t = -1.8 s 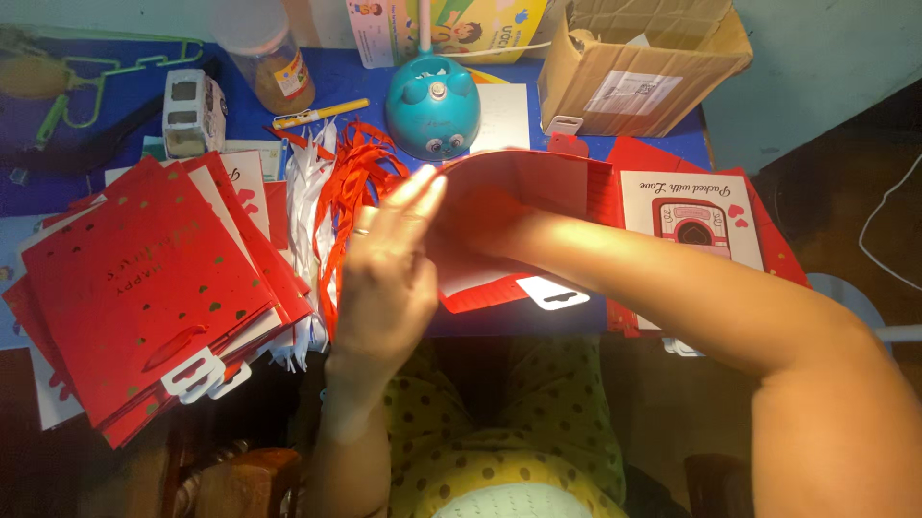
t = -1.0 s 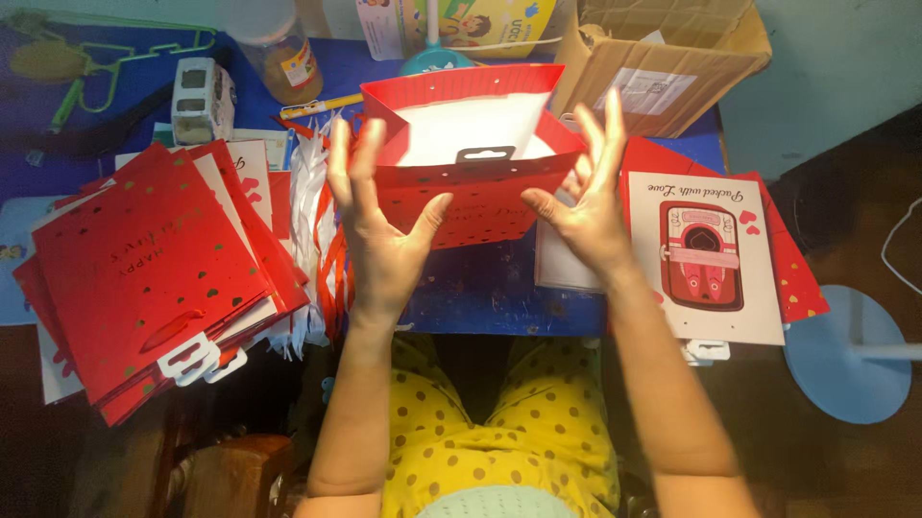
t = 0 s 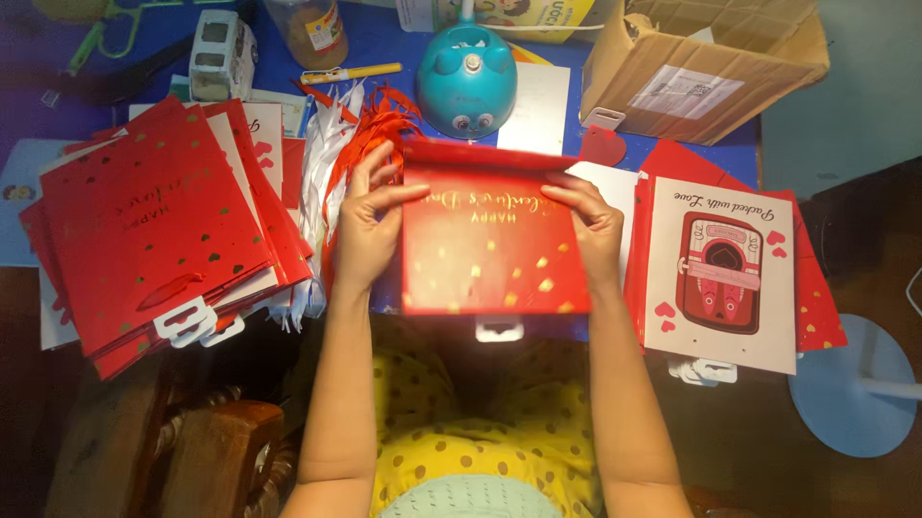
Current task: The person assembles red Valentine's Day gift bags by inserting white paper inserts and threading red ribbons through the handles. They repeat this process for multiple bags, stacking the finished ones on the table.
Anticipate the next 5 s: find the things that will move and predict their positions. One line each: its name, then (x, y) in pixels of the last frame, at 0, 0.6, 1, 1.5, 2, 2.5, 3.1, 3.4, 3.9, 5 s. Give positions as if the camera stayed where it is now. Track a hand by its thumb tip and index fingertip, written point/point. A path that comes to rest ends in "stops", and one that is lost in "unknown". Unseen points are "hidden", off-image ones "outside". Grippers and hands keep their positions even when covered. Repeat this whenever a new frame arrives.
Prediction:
red ribbon: hidden hidden hidden (430, 233) (619, 307) (622, 363) (500, 306) (496, 306) (493, 306) (460, 273)
left hand: (406, 204)/(426, 182) (371, 208)/(375, 192) (417, 261)/(408, 226) (466, 269)/(462, 246) (455, 272)/(460, 261) (464, 327)/(466, 280) (482, 292)/(482, 291) (482, 298)/(484, 294) (484, 305)/(486, 295) (412, 239)/(417, 237)
right hand: (558, 207)/(548, 191) (580, 223)/(556, 218) (495, 278)/(477, 270) (468, 303)/(459, 292) (764, 337)/(764, 312) (661, 355)/(658, 328) (505, 303)/(510, 301) (500, 304)/(508, 303) (499, 306)/(509, 309) (513, 306)/(526, 311)

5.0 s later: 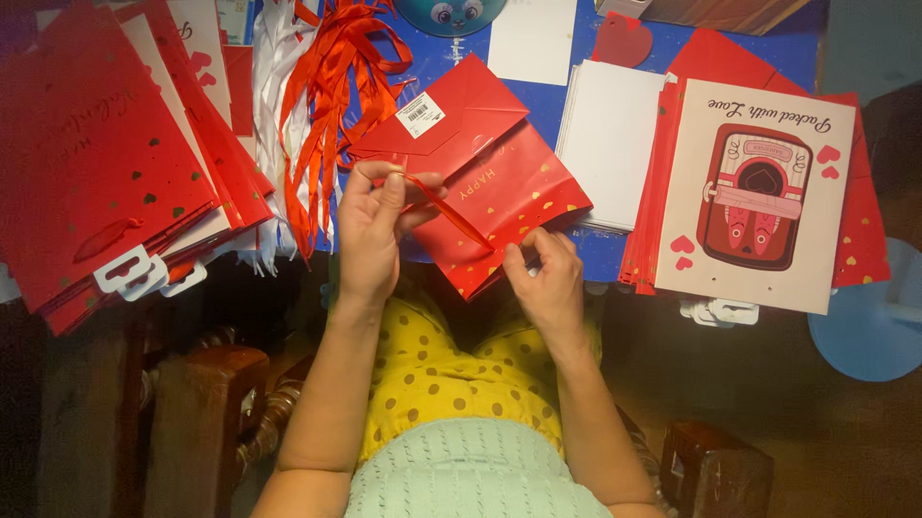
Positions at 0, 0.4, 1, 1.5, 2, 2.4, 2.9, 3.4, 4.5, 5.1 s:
red ribbon: (449, 213) (447, 205) (463, 204) (488, 222) (478, 228) (480, 249) hidden hidden (514, 236) (495, 225)
left hand: (393, 175)/(400, 172) (373, 160)/(378, 157) (414, 163)/(413, 167) (475, 153)/(477, 151) (492, 150)/(496, 142) (510, 203)/(517, 196) (509, 222)/(506, 217) (513, 221)/(507, 217) (516, 219)/(512, 217) (489, 203)/(500, 191)
right hand: (511, 246)/(526, 252) (511, 247)/(530, 252) (487, 257)/(499, 247) (492, 259)/(498, 257) (489, 269)/(486, 259) (506, 275)/(497, 257) (534, 261)/(535, 240) (538, 257)/(551, 227) (527, 234)/(535, 226) (561, 225)/(561, 219)

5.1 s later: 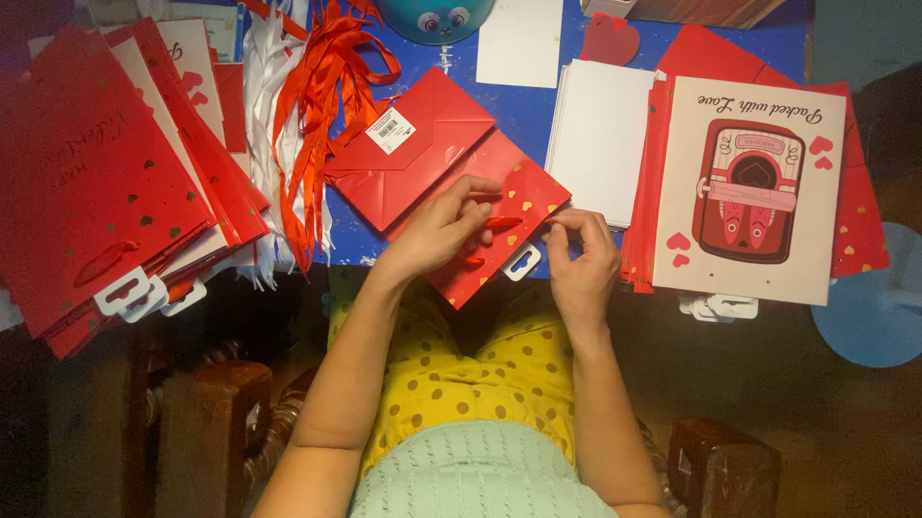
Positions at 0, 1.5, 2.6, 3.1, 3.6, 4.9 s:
red Valentine's gift bag: (448, 181) (454, 184) (458, 202) (485, 241) (566, 155) (509, 167)
red ribbon: (493, 229) (500, 235) (474, 224) (534, 252) hidden hidden
left hand: (485, 207)/(497, 195) (477, 250)/(467, 248) (440, 243)/(434, 237) (417, 303)/(397, 283) (375, 184)/(373, 176) (404, 146)/(399, 144)
right hand: (558, 226)/(558, 220) (502, 294)/(494, 291) (492, 339)/(522, 264) (607, 267)/(594, 235) (608, 216)/(645, 175) (564, 266)/(568, 259)

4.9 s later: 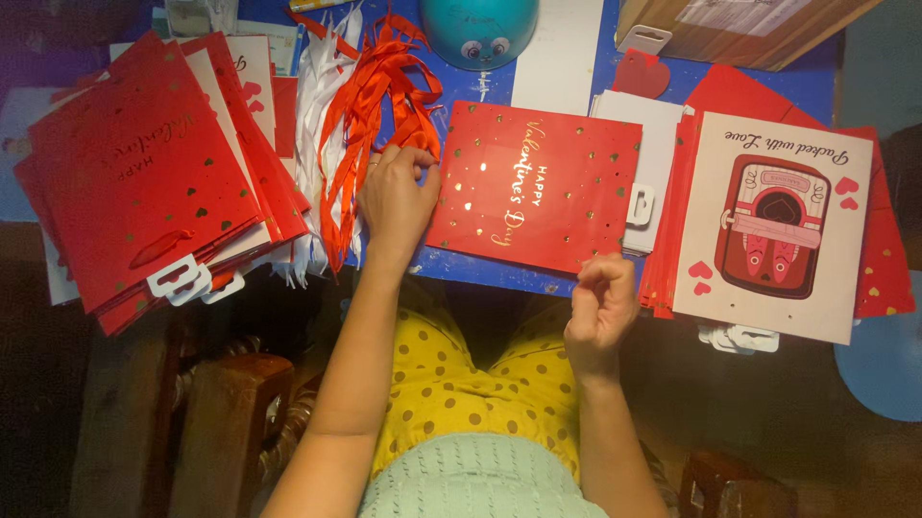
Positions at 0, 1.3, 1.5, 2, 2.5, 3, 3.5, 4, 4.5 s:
red ribbon: (411, 141) (511, 192) (509, 193) (657, 277) (709, 380) (615, 304) (576, 257) (558, 332) (537, 217)
left hand: (434, 161)/(430, 159) (560, 266)/(570, 265) (560, 253)/(568, 261) (537, 225)/(539, 237) (610, 252)/(595, 198) (572, 246)/(566, 222) (562, 254)/(568, 238) (561, 240)/(559, 236) (475, 190)/(474, 191)
right hand: (582, 287)/(587, 279) (589, 280)/(585, 272) (593, 281)/(587, 276) (821, 355)/(821, 348) outside (604, 252)/(608, 247) (582, 248)/(591, 249) (597, 234)/(608, 226) (588, 241)/(638, 196)

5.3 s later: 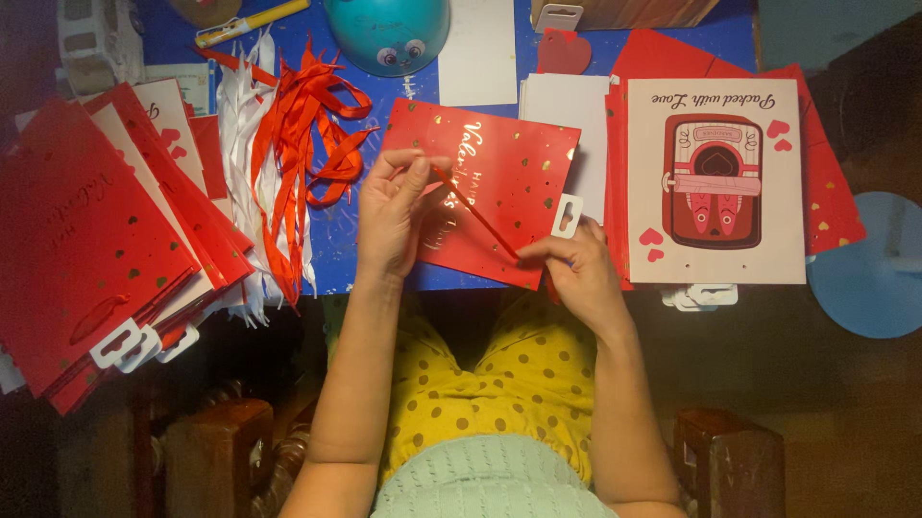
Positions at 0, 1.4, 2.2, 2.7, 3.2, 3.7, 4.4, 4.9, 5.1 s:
red Valentine's gift bag: (480, 193) (441, 201) (441, 203) (445, 205) (449, 205) (450, 204) (436, 187) (462, 201) (461, 198)
red ribbon: (483, 220) (505, 235) (480, 229) (479, 235) (506, 227) (525, 217) (504, 222) (503, 221) (502, 214)
left hand: (420, 164)/(420, 157) (516, 189)/(504, 191) (471, 187)/(483, 165) (472, 203)/(481, 177) (489, 216)/(497, 196) (521, 252)/(508, 201) (485, 246)/(490, 206) (482, 270)/(495, 228) (481, 265)/(491, 224)
right hand: (553, 259)/(525, 250) (534, 208)/(529, 189) (532, 214)/(527, 198) (546, 206)/(547, 204) (604, 200)/(600, 192) (610, 208)/(607, 199) (519, 277)/(506, 276) (508, 271)/(511, 270) (519, 292)/(511, 284)

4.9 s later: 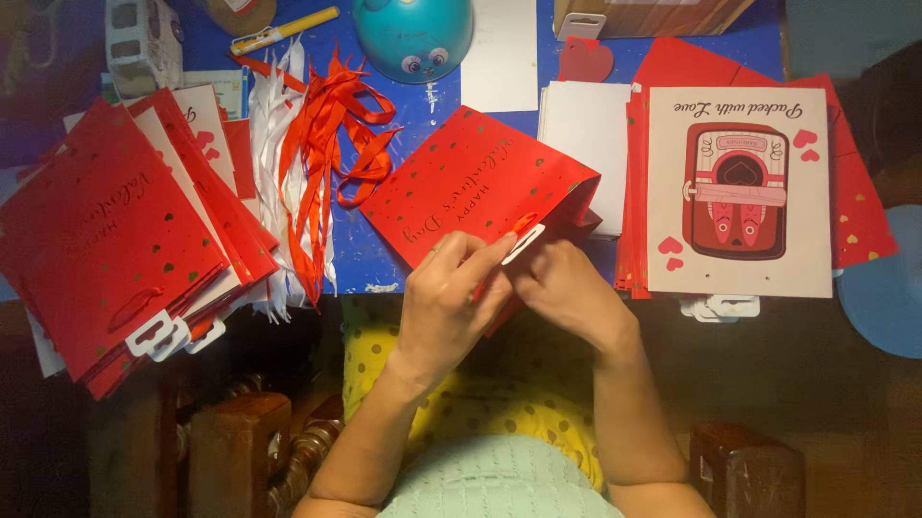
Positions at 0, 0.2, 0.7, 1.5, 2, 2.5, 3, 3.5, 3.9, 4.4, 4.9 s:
red Valentine's gift bag: (480, 206) (479, 202) (497, 207) (392, 169) (134, 228) (123, 250) stops
red ribbon: (520, 226) (519, 219) (540, 242) (438, 287) (150, 302) (137, 306) hidden hidden hidden hidden hidden
cream 'Packed with Love' gift bag: (738, 191) (738, 191) (738, 191) (738, 191) (738, 191) (738, 191) (738, 191) (738, 191) (738, 191) (731, 190) (615, 169)
left hand: (498, 274)/(511, 233) (497, 269)/(508, 229) (526, 294)/(539, 259) (456, 336)/(440, 312) (267, 320)/(225, 305) (325, 291)/(301, 258) (470, 272)/(465, 224) (618, 279)/(639, 232) (652, 274)/(667, 248) (686, 281)/(672, 264) (608, 254)/(608, 242)
right hand: (524, 275)/(527, 275) (534, 296)/(526, 289) (615, 262)/(570, 234) (503, 260)/(494, 232) (255, 270)/(246, 224) (334, 286)/(321, 228) (481, 264)/(480, 220) (637, 276)/(653, 232) (671, 288)/(691, 242) (719, 286)/(760, 258) (614, 243)/(617, 233)

